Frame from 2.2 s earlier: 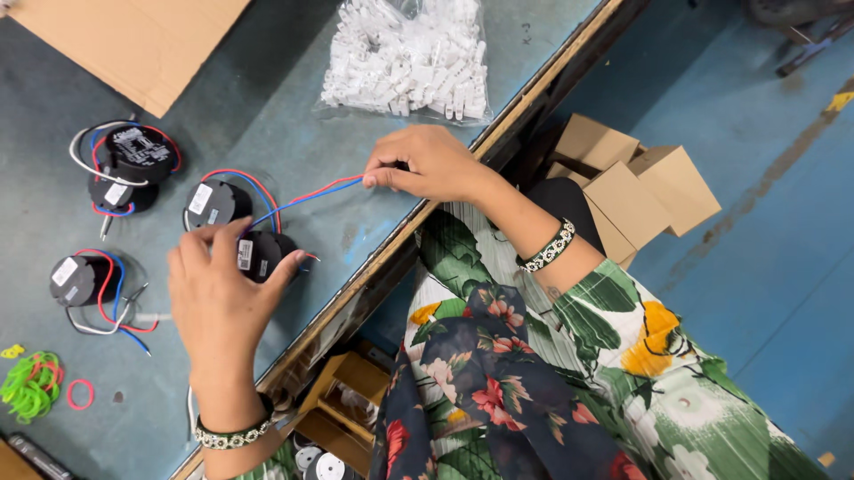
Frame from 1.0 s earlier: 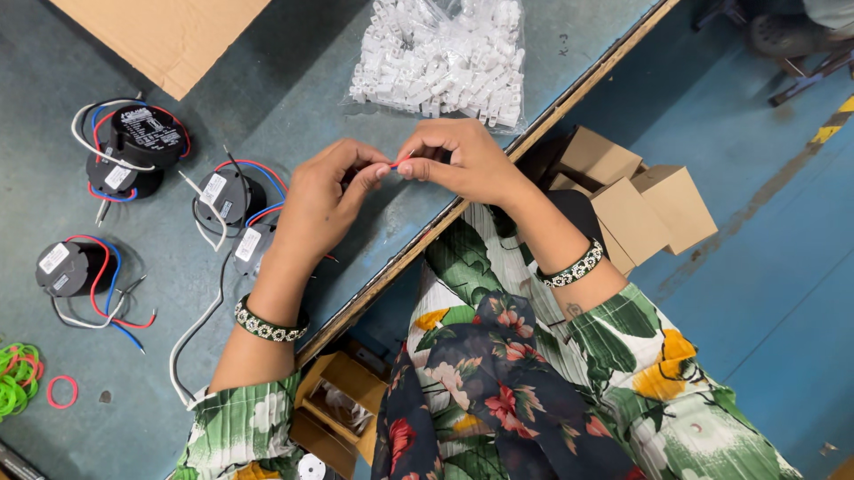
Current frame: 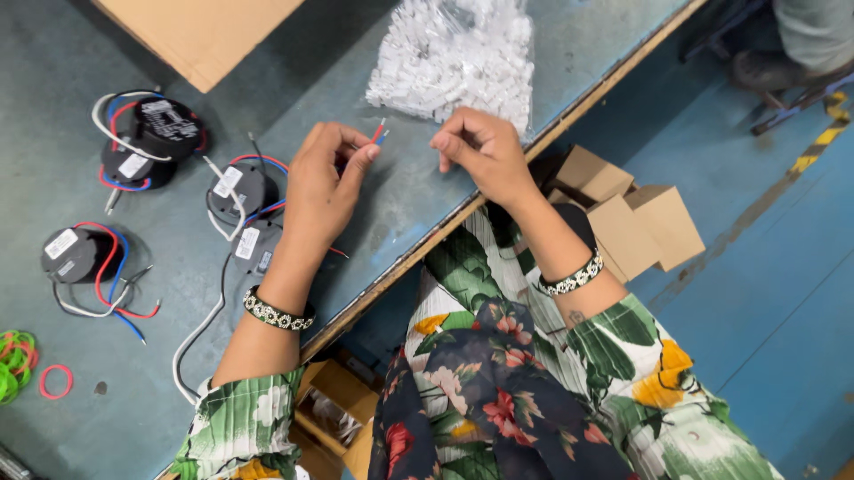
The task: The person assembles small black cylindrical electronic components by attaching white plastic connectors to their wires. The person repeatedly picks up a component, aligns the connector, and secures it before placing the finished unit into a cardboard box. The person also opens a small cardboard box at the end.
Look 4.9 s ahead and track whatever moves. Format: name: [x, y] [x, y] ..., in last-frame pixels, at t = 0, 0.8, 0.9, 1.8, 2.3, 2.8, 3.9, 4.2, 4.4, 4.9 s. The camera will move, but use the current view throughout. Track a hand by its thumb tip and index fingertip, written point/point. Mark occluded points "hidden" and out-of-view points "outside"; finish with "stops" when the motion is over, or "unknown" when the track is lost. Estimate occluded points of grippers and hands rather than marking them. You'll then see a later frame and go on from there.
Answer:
white plastic connector: hidden hidden hidden outside outside [398, 134] [409, 155] [407, 166] stops
left hand: [377, 152]/[363, 147] [359, 139]/[348, 140] [360, 139]/[349, 140] [365, 145]/[354, 145] [360, 142]/[345, 139] [360, 140]/[347, 137] [376, 175]/[368, 161] [379, 183]/[369, 170] [388, 187]/[372, 175] [388, 185]/[374, 171]
right hand: [440, 137]/[440, 145] [457, 17]/outside [448, 30]/outside [458, 8]/outside outside [397, 140]/[385, 130] [403, 169]/[409, 140] [396, 183]/[403, 161] stops

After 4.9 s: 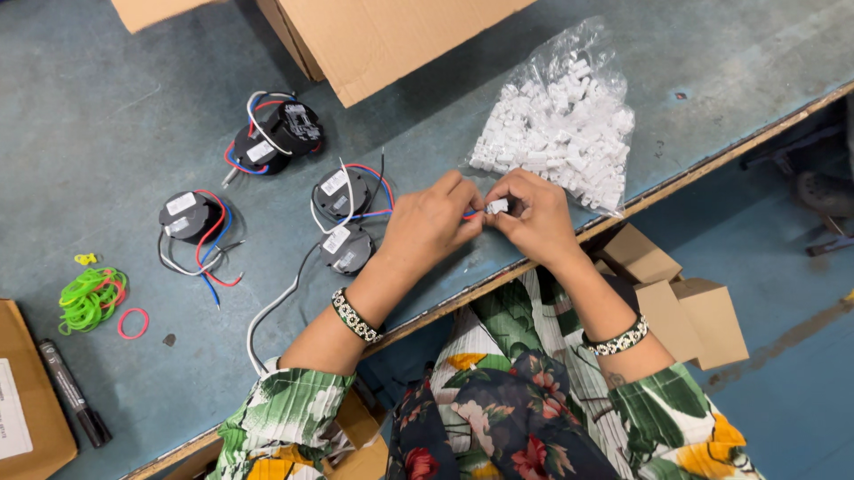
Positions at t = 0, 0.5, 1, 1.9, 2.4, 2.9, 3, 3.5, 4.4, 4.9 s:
black cylindrical component with wires: [347, 248] [347, 248] [347, 248] [347, 248] [347, 248] [347, 248] [347, 248] [347, 248] [354, 250] [353, 159]
white plastic connector: [496, 205] [499, 196] [508, 186] [504, 191] [500, 195] [499, 197] [498, 197] [497, 198] [493, 234] [403, 297]
left hand: [480, 220]/[471, 204] [484, 207]/[476, 196] [459, 197]/[466, 185] [476, 203]/[477, 192] [484, 206]/[473, 200] [489, 211]/[476, 205] [487, 208]/[473, 203] [489, 206]/[482, 199] [376, 269]/[337, 221] [367, 184]/[311, 102]
right hand: [489, 216]/[491, 200] [486, 211]/[494, 195] [498, 197]/[495, 185] [500, 197]/[495, 189] [500, 194]/[491, 195] [499, 193]/[492, 198] [496, 194]/[491, 200] [504, 186]/[488, 192] [489, 193]/[481, 186] [500, 191]/[489, 187]

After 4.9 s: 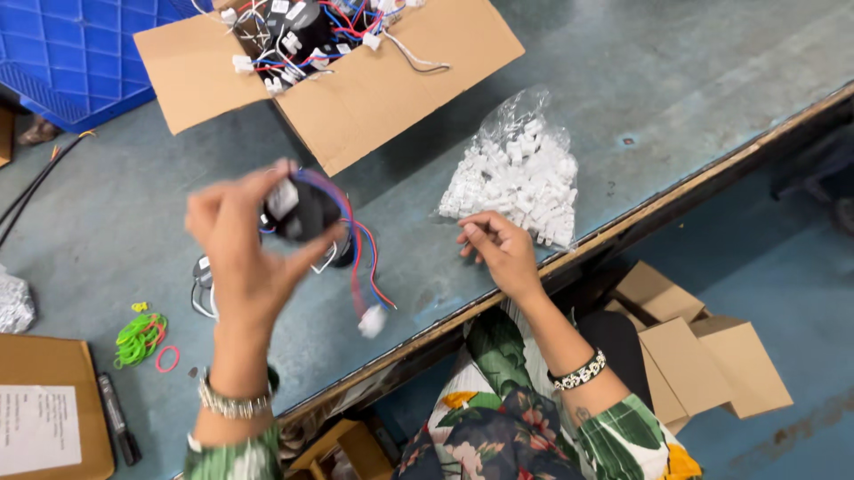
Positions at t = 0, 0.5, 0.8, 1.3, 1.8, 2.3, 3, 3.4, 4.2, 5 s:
black cylindrical component with wires: [302, 209] outside outside hidden hidden hidden hidden hidden hidden hidden
white plastic connector: [372, 320] [443, 29] [443, 29] [443, 29] [443, 29] [443, 29] hidden hidden hidden hidden
white plastic connector: hidden hidden hidden hidden hidden hidden hidden hidden [530, 108] [460, 253]
left hand: [337, 228]/[282, 171] outside [320, 28]/[312, 14] [340, 224]/[342, 209] [381, 309]/[388, 296] [421, 264]/[415, 258] [419, 259]/[411, 255] [419, 262]/[411, 258] [422, 264]/[414, 257] [422, 262]/[420, 256]
right hand: [469, 227]/[461, 225] [475, 223]/[471, 224] [472, 221]/[468, 222] [469, 228]/[465, 226] [466, 232]/[464, 232] [524, 171]/[509, 179] [505, 141]/[512, 129] [503, 168]/[501, 142] [520, 131]/[531, 116] [449, 258]/[443, 248]

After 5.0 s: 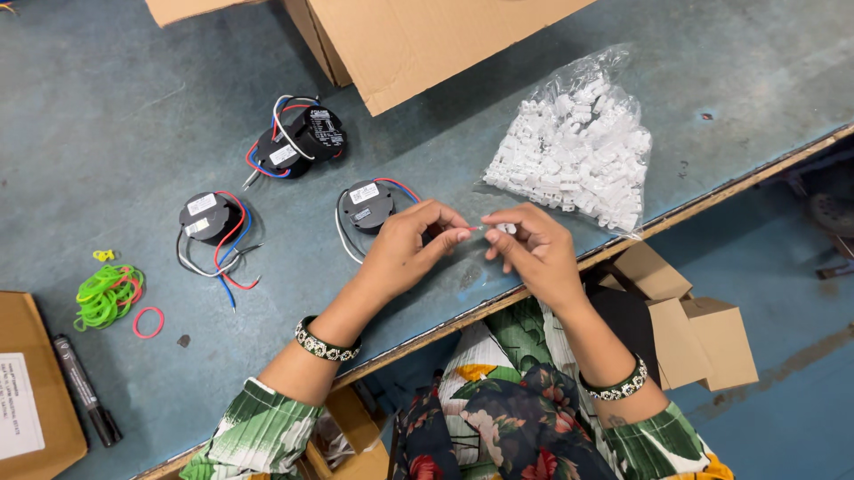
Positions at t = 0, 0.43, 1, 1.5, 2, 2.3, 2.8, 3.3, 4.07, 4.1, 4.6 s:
white plastic connector: [506, 229] [505, 235] [497, 229] [487, 242] [478, 248] [476, 253] [480, 246] [484, 247] [490, 252] [489, 248] [484, 255]
left hand: [465, 237]/[461, 229] [467, 241]/[462, 236] [457, 237]/[453, 224] [460, 254]/[454, 237] [461, 258]/[453, 243] [462, 259]/[454, 245] [457, 257]/[451, 241] [456, 258]/[448, 242] [457, 261]/[451, 246] stops
right hand: [492, 234]/[486, 221] [487, 240]/[481, 234] [495, 240]/[489, 218] [480, 250]/[481, 233] [474, 254]/[475, 240] [474, 257]/[473, 244] [472, 256]/[473, 234] [473, 254]/[479, 240] [479, 251]/[477, 242] [479, 251]/[479, 240] [474, 261]/[478, 245]

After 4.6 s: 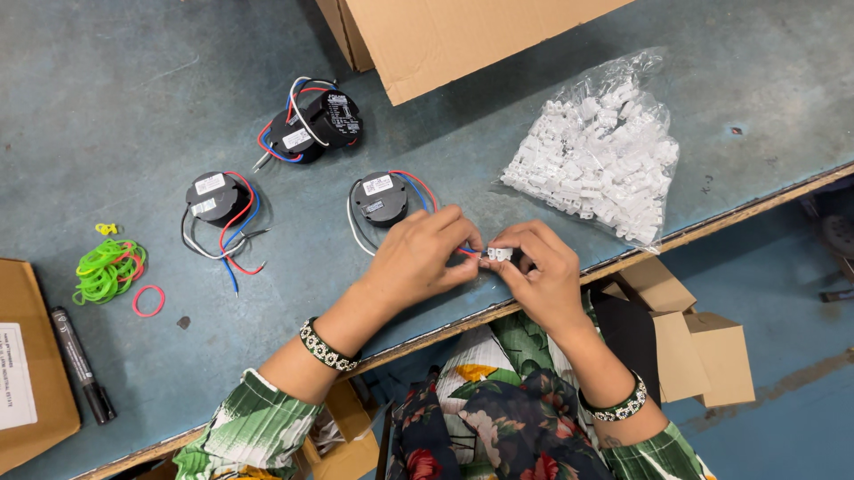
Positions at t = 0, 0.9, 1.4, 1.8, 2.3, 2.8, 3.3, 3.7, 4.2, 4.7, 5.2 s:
black cylindrical component with wires: [382, 197] [382, 197] [382, 197] [382, 197] [382, 197] [382, 197] [382, 197] [382, 197] [386, 189] outside outside
white plastic connector: [499, 255] [497, 252] [504, 243] [504, 243] [501, 244] [499, 248] [502, 239] [522, 219] [488, 256] outside outside
left hand: [475, 264]/[469, 247] [479, 266]/[474, 250] [458, 249]/[457, 232] [458, 245]/[458, 234] [464, 247]/[462, 237] [465, 249]/[458, 240] [466, 243]/[462, 228] [356, 129]/[368, 117] [406, 210]/[412, 169] outside outside
right hand: [488, 260]/[495, 245] [490, 258]/[492, 244] [491, 257]/[495, 235] [494, 254]/[493, 233] [501, 249]/[493, 240] [494, 254]/[494, 244] [496, 246]/[492, 235] [523, 221]/[513, 213] [508, 228]/[507, 208] [523, 217]/[518, 207] [518, 213]/[514, 208]

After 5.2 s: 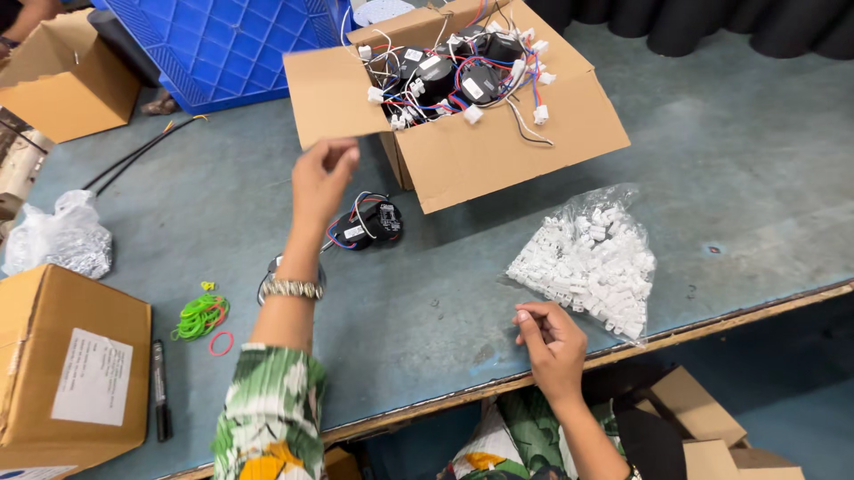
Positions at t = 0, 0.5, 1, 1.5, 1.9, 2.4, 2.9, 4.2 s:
black cylindrical component with wires: [383, 221] [408, 293] [419, 322] [436, 319] [417, 325] [426, 315] [435, 306] [455, 345]
left hand: [361, 157]/[355, 147] [412, 276]/[411, 265] [423, 282]/[415, 271] [448, 325]/[446, 313] [411, 269]/[410, 260] [454, 325]/[437, 312] [456, 300]/[460, 280] [461, 313]/[473, 278]
right hand: [522, 313]/[518, 309] [533, 309]/[526, 305] [559, 320]/[544, 335] [549, 324]/[539, 342] [548, 325]/[537, 342] [543, 326]/[534, 343] [554, 312]/[543, 329] [533, 359]/[531, 366]

